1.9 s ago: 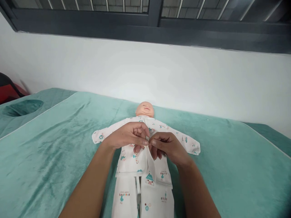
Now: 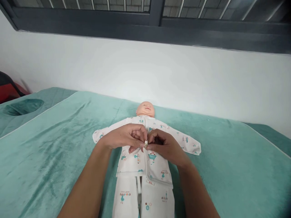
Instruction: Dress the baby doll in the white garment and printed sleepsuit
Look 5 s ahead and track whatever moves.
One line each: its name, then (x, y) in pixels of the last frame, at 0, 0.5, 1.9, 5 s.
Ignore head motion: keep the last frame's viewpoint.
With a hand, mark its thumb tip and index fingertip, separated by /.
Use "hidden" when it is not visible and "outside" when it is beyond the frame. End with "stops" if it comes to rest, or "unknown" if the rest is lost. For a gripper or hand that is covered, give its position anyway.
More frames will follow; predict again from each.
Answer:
printed baby sleepsuit top: (145, 148) (145, 153) (144, 150) (146, 156)
left hand: (145, 147)/(145, 143) (131, 163)/(129, 162) (95, 137)/(96, 127) outside
right hand: (146, 147)/(151, 145) (144, 176)/(152, 173) (193, 144)/(194, 138) unknown

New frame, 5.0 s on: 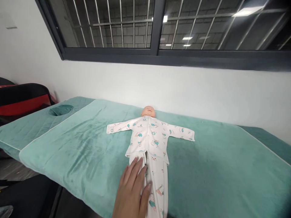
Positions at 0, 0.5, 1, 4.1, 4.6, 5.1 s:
printed baby sleepsuit top: (147, 137) (147, 137) (149, 137) (156, 132) stops
crumpled white garment: hidden hidden hidden hidden (230, 164) (219, 168)
left hand: (147, 187)/(149, 169) (158, 211)/(154, 207) (132, 137)/(129, 134) unknown

